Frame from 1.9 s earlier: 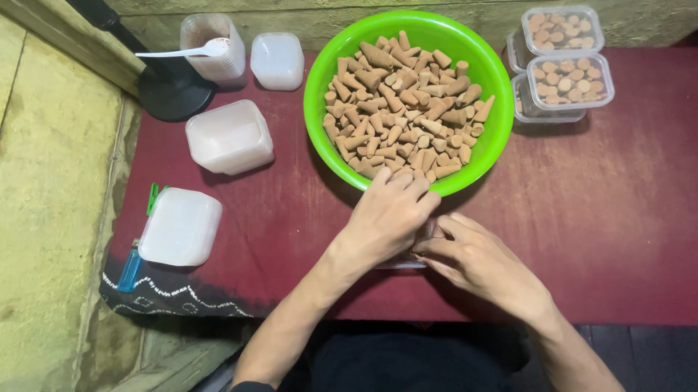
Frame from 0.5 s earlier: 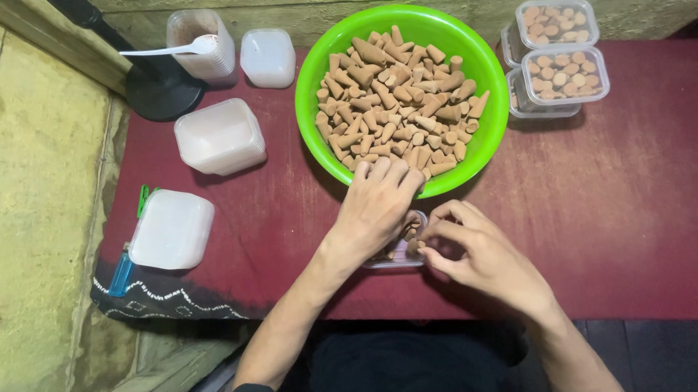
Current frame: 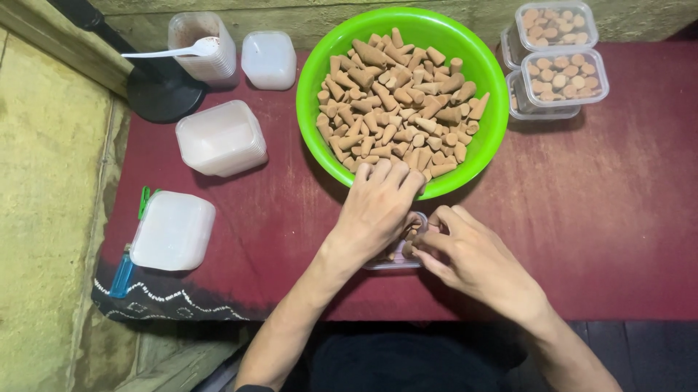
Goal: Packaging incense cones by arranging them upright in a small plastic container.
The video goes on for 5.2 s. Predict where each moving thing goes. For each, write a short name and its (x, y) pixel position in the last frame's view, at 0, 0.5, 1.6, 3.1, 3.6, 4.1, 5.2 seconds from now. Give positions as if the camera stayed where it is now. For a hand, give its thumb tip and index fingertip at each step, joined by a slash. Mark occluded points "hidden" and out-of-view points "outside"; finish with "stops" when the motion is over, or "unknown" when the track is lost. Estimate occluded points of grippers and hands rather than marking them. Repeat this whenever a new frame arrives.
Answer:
brown incense cone: (408, 249) (414, 248) (419, 235) (412, 237) stops
left hand: (411, 219)/(412, 187) (410, 220)/(413, 186) (410, 224)/(411, 179) (395, 149)/(388, 154) (385, 145)/(388, 141) (387, 146)/(388, 138) (383, 141)/(386, 130)
right hand: (417, 258)/(434, 259) (423, 258)/(427, 249) (430, 245)/(422, 229) (446, 143)/(439, 124) (455, 131)/(457, 113) (455, 125)/(452, 117) (438, 125)/(433, 117)

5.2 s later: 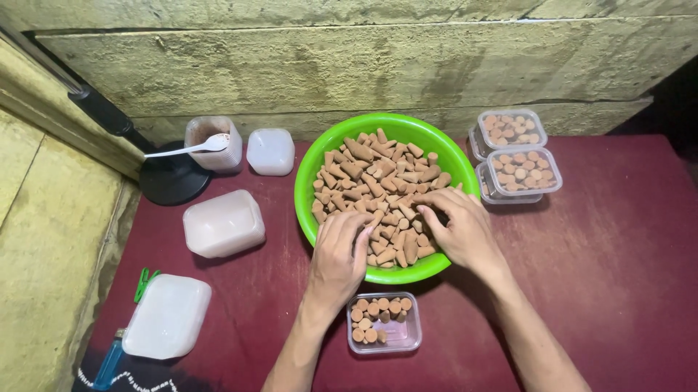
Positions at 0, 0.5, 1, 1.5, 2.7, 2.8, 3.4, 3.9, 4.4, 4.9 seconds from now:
pale tan incense cone: hidden hidden hidden (393, 186) (372, 185) (364, 182) (360, 189) (349, 185) (350, 189) (352, 179)
left hand: (370, 228)/(373, 218) (365, 183)/(370, 175) (365, 185)/(366, 174) (379, 191)/(377, 172) (353, 186)/(356, 183) (343, 184)/(348, 180) (342, 185)/(344, 192) (348, 179)/(346, 193) (346, 176)/(345, 188) (348, 178)/(336, 173)
right hand: (419, 210)/(414, 202) (401, 169)/(390, 160) (407, 180)/(404, 171) (405, 188)/(398, 165) (400, 172)/(397, 163) (399, 175)/(396, 166) (395, 173)/(387, 161) (373, 162)/(368, 136) (376, 158)/(374, 132) (378, 172)/(374, 150)

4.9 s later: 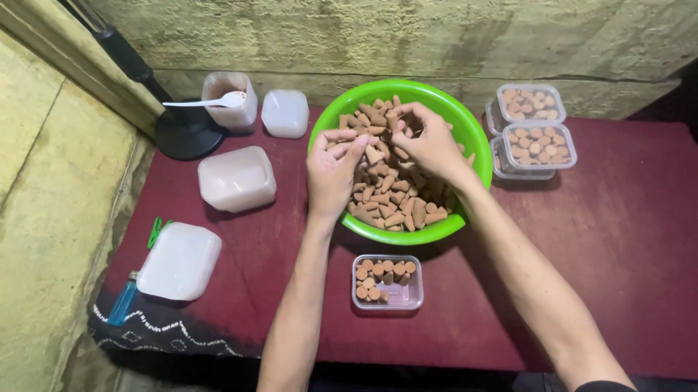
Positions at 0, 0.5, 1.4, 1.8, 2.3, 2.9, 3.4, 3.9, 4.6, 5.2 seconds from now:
pale tan incense cone: (369, 139) (382, 163) (393, 251) (395, 260) (403, 255) hidden hidden (411, 278) hidden hidden
orange-brown incense cone: (401, 126) (412, 138) (429, 249) (429, 258) (433, 265) (439, 263) (433, 266) (430, 275) (425, 283) (422, 278)
left hand: (365, 137)/(354, 133) (377, 148)/(375, 141) (392, 238)/(387, 225) (391, 245)/(389, 235) (407, 266)/(406, 224) (407, 283)/(418, 275) (412, 283)/(412, 281) (404, 281)/(407, 283) (396, 280)/(390, 283) (402, 287)/(400, 290)
right hand: (394, 137)/(392, 115) (413, 154)/(411, 125) (433, 254)/(420, 239) (434, 263)/(423, 251) (431, 272)/(432, 261) (437, 271)/(433, 257) (435, 276)/(430, 263) (433, 284)/(427, 272) (432, 290)/(422, 280) (426, 284)/(416, 274)

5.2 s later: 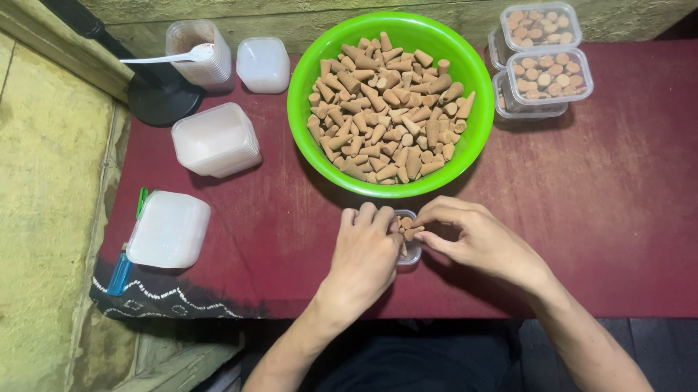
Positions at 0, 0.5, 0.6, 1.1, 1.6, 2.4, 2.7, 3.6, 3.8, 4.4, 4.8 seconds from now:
orange-brown incense cone: (413, 233) (421, 227) (422, 227) (421, 234) (412, 250) (404, 250) (401, 253) (408, 249) (402, 253) stops
left hand: (396, 244)/(394, 247) (406, 251)/(406, 250) (405, 253)/(408, 247) (404, 244)/(402, 238) (396, 241)/(398, 244) (401, 246)/(403, 239) (405, 246)/(408, 229) (404, 248)/(407, 212) (405, 251)/(404, 220) (380, 246)/(390, 222) (387, 256)/(393, 237)
right hand: (418, 239)/(407, 230) (429, 232)/(419, 226) (429, 232)/(418, 225) (425, 239)/(415, 230) (421, 256)/(410, 248) (418, 256)/(421, 250) (414, 253)/(419, 250) (416, 246)/(419, 246) (417, 246)/(418, 244) (412, 254)/(415, 254) (420, 249)/(413, 259)

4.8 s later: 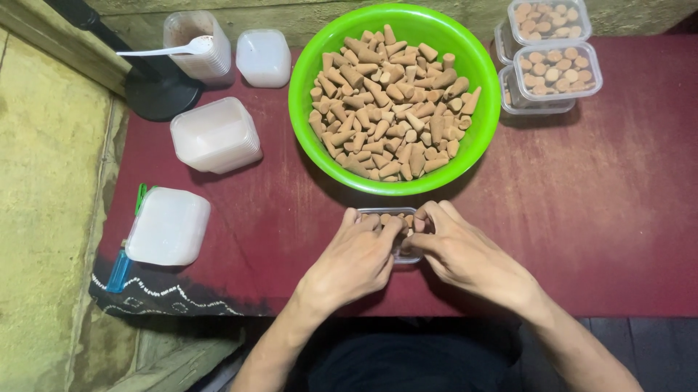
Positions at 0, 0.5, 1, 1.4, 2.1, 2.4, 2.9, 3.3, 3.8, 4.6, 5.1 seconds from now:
brown incense cone: hidden hidden hidden hidden hidden hidden (416, 167) (407, 173) (404, 173) (390, 252) (392, 256)
left hand: (390, 254)/(396, 235) (387, 255)/(393, 234) (387, 216)/(392, 207) (377, 153)/(386, 137) (354, 107)/(364, 101) (355, 111)/(362, 106) (355, 112)/(361, 105) (356, 114)/(362, 105) (359, 116)/(363, 106) stops
right hand: (423, 247)/(416, 257) (429, 247)/(411, 256) (419, 229)/(405, 223) (427, 144)/(419, 130) (428, 134)/(410, 124) (428, 147)/(413, 156) (428, 171)/(413, 161) (421, 179)/(417, 158) (410, 187)/(406, 169) (406, 264)/(391, 257) (396, 265)/(395, 260)

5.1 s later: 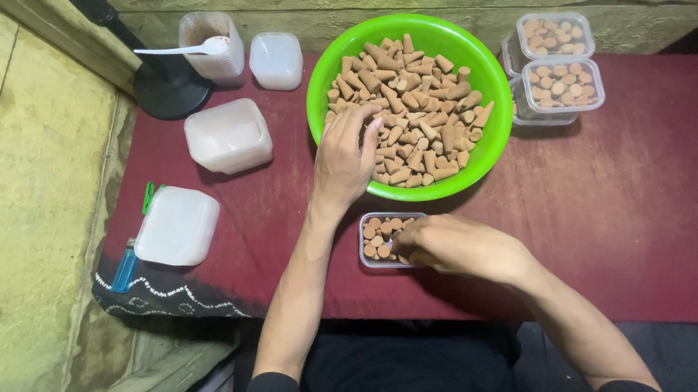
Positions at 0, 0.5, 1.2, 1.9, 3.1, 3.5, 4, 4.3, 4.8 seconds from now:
brown incense cone: (404, 257) (404, 255) (402, 253) (398, 244) (415, 256) stops
left hand: (382, 121)/(382, 109) (382, 121)/(383, 108) (382, 121)/(382, 109) (380, 120)/(383, 116) (421, 276)/(408, 264) (415, 262)/(406, 265) (413, 260)/(413, 260) stops
right hand: (407, 266)/(407, 261) (409, 256)/(402, 253) (408, 248)/(406, 251) (418, 259)/(415, 255) (450, 235)/(438, 229) (465, 160)/(461, 151) (455, 147)/(448, 122) (451, 154)/(450, 122) (447, 155)/(446, 129)

